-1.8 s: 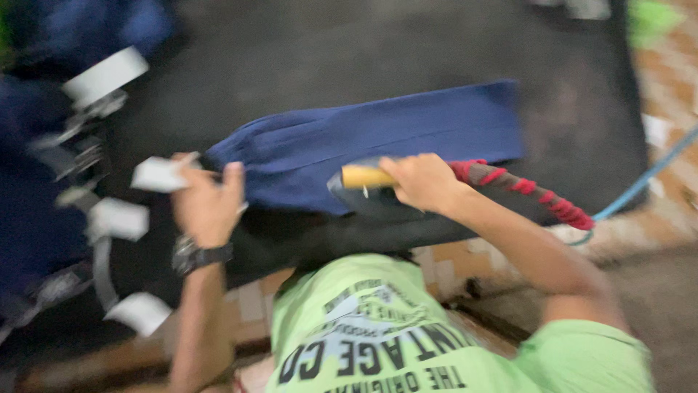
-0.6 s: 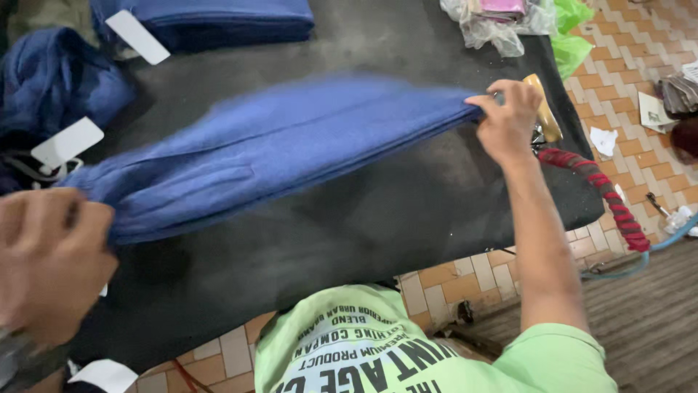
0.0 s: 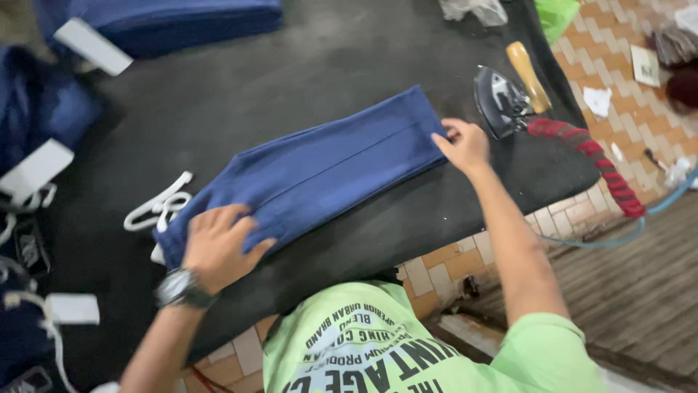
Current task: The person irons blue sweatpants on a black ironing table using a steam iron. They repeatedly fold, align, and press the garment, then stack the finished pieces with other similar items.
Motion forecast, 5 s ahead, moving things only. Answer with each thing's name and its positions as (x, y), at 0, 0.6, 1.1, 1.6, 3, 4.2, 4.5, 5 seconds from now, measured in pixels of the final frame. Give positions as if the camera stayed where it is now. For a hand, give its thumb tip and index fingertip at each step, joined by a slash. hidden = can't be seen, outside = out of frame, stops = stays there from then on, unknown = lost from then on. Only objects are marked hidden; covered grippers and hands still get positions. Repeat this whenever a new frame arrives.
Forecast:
steam iron with wooden handle: (508, 96) (508, 96) (502, 86) (457, 111) (426, 140) (335, 166) (464, 112) (479, 94)
left hand: (266, 244)/(251, 226) (396, 167)/(380, 139) (364, 149)/(351, 129) (260, 148)/(250, 149) (237, 268)/(206, 255) (204, 239)/(163, 225) (217, 241)/(188, 229) (300, 233)/(282, 208)
right hand: (438, 141)/(446, 129) (416, 158)/(416, 100) (506, 91)/(530, 79) (472, 110)/(483, 101) (436, 137)/(439, 126) (349, 162)/(345, 149) (474, 106)/(483, 94) (443, 144)/(464, 138)

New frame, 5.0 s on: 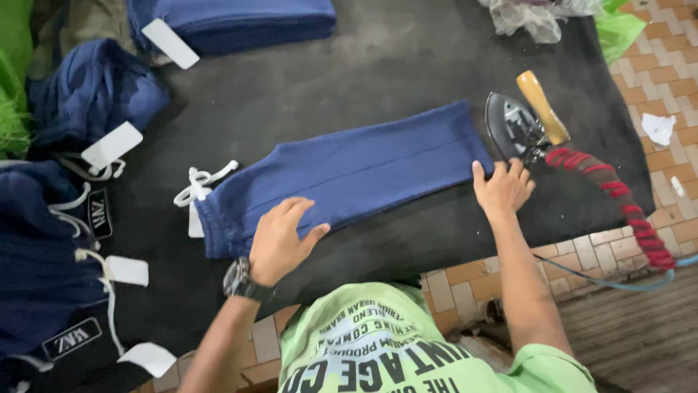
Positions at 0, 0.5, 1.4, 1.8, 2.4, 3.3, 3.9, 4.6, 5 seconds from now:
blue sweatpants: (344, 177) (310, 191) (288, 186) (320, 175) outside outside stops
blue sweatpants: (96, 96) (96, 96) (96, 96) (96, 96) (96, 96) (318, 202) (253, 230) (313, 167) (304, 173)
left hand: (328, 230)/(314, 204) (336, 172)/(318, 135) (279, 238)/(264, 223) (261, 199)/(261, 192) outside (287, 281)/(291, 253) (99, 392)/(67, 311) (290, 227)/(277, 214) (281, 208)/(270, 204)
right hand: (481, 162)/(504, 158) (362, 212)/(385, 198) (360, 181)/(362, 163) (387, 164)/(387, 155) outside (340, 201)/(342, 168) (453, 202)/(446, 192) (533, 126)/(544, 118) (379, 225)/(381, 224)

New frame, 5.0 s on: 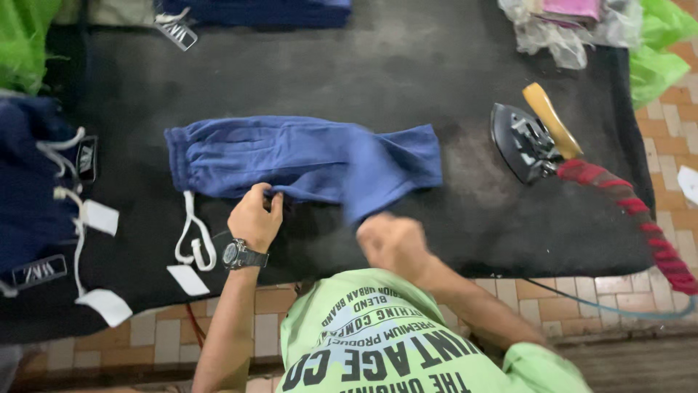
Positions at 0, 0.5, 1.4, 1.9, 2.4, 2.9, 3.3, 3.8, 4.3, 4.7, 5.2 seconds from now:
steam iron with wooden handle: (531, 139) (531, 139) (531, 139) (531, 139) (531, 139) (531, 139) (520, 144) (454, 160) (385, 143) (430, 122) (389, 161)
blue sweatpants: (305, 162) (312, 156) (350, 184) (268, 111) (317, 157) (326, 162) stops
left hand: (279, 194)/(268, 189) (277, 198)/(268, 193) (270, 204)/(275, 191) (226, 166)/(225, 175) (357, 177)/(344, 169) (405, 185)/(405, 137) (398, 161)/(399, 131) (233, 141)/(212, 138) (216, 141)/(200, 149) (235, 163)/(218, 172) (306, 196)/(301, 186)
right hand: (372, 223)/(374, 223) (432, 178)/(446, 180) (498, 122)/(516, 115) (432, 84)/(448, 79) (441, 143)/(444, 130) (431, 162)/(443, 126) (536, 140)/(552, 132) (467, 154)/(471, 141) (383, 145)/(396, 127) (425, 123)/(444, 110) (388, 153)/(399, 143)

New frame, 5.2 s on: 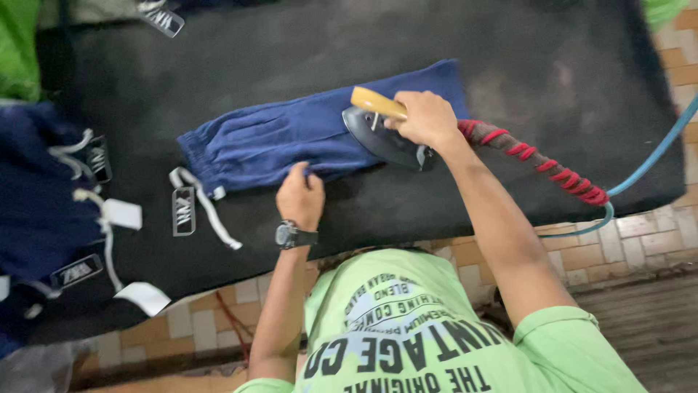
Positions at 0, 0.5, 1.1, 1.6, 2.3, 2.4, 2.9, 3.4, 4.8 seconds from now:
steam iron with wooden handle: (389, 131) (340, 128) (343, 120) (244, 151) (472, 92) (489, 98) (531, 86) stops
blue sweatpants: (316, 133) (316, 133) (316, 133) (316, 133) (316, 133) (316, 133) (315, 161) (295, 146) (313, 153)
left hand: (310, 178)/(304, 169) (269, 138)/(262, 135) (237, 144)/(221, 138) (226, 191)/(190, 184) (254, 157)/(247, 123) (250, 158)/(243, 130) (227, 167)/(237, 153) (209, 194)/(209, 195) (378, 180)/(361, 132)
right hand: (386, 123)/(398, 112) (349, 116)/(361, 108) (356, 116)/(362, 106) (249, 144)/(250, 130) (482, 81)/(492, 71) (500, 88)/(514, 75) (409, 109)/(395, 80) (447, 134)/(433, 132) (427, 162)/(435, 105)

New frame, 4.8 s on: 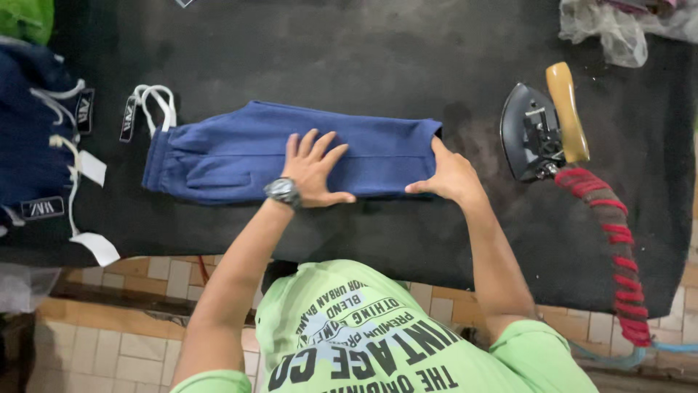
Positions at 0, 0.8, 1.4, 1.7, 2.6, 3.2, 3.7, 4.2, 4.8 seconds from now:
steam iron with wooden handle: (540, 129) (488, 130) (251, 126) (288, 133) (262, 188) (265, 193) (502, 147) (516, 158) (516, 158)
blue sweatpants: (292, 153) (292, 153) (292, 153) (292, 153) (292, 153) (292, 153) (292, 153) (249, 165) (238, 178)
left hand: (353, 202)/(346, 147) (267, 110)/(264, 103) (213, 154)/(199, 134) (193, 148)/(163, 127) (170, 189)/(163, 190) (135, 222)/(94, 222) (176, 230)/(118, 239) (323, 195)/(300, 152) (228, 201)/(196, 180)
right hand: (408, 192)/(430, 132) (502, 120)/(528, 109) (258, 114)/(268, 95) (300, 121)/(311, 103) (288, 175)/(287, 157) (290, 174)/(278, 151) (511, 124)/(544, 109) (331, 187)/(365, 169) (285, 178)/(297, 143)

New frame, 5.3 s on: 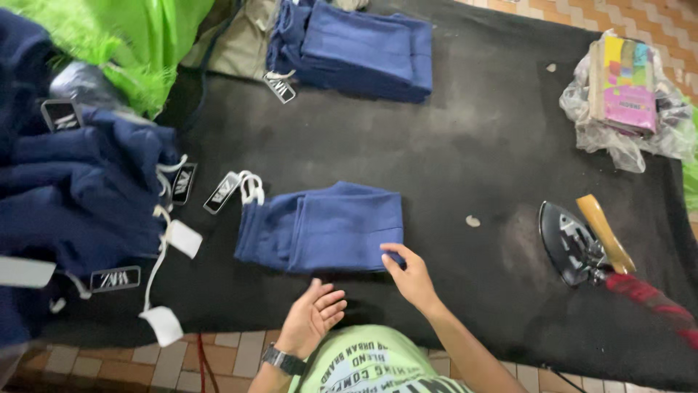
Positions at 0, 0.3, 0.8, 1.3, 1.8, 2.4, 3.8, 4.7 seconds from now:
blue sweatpants: (325, 229) (379, 226) (377, 42) (374, 56) stops
blue sweatpants: hidden hidden hidden (113, 203) (101, 239) (451, 285) (376, 208) (377, 234)
left hand: (310, 283)/(324, 288) (316, 218)/(315, 210) (322, 28)/(297, 33) (213, 130)/(173, 107) (133, 216)/(104, 204) outside/(512, 362) (285, 213)/(291, 203) (272, 220)/(246, 195)
right hand: (387, 257)/(385, 248) (453, 227)/(454, 219) (427, 74)/(429, 69) (408, 234)/(413, 230) (393, 278)/(395, 266) (453, 283)/(439, 270) (447, 256)/(463, 243) (539, 249)/(550, 239)

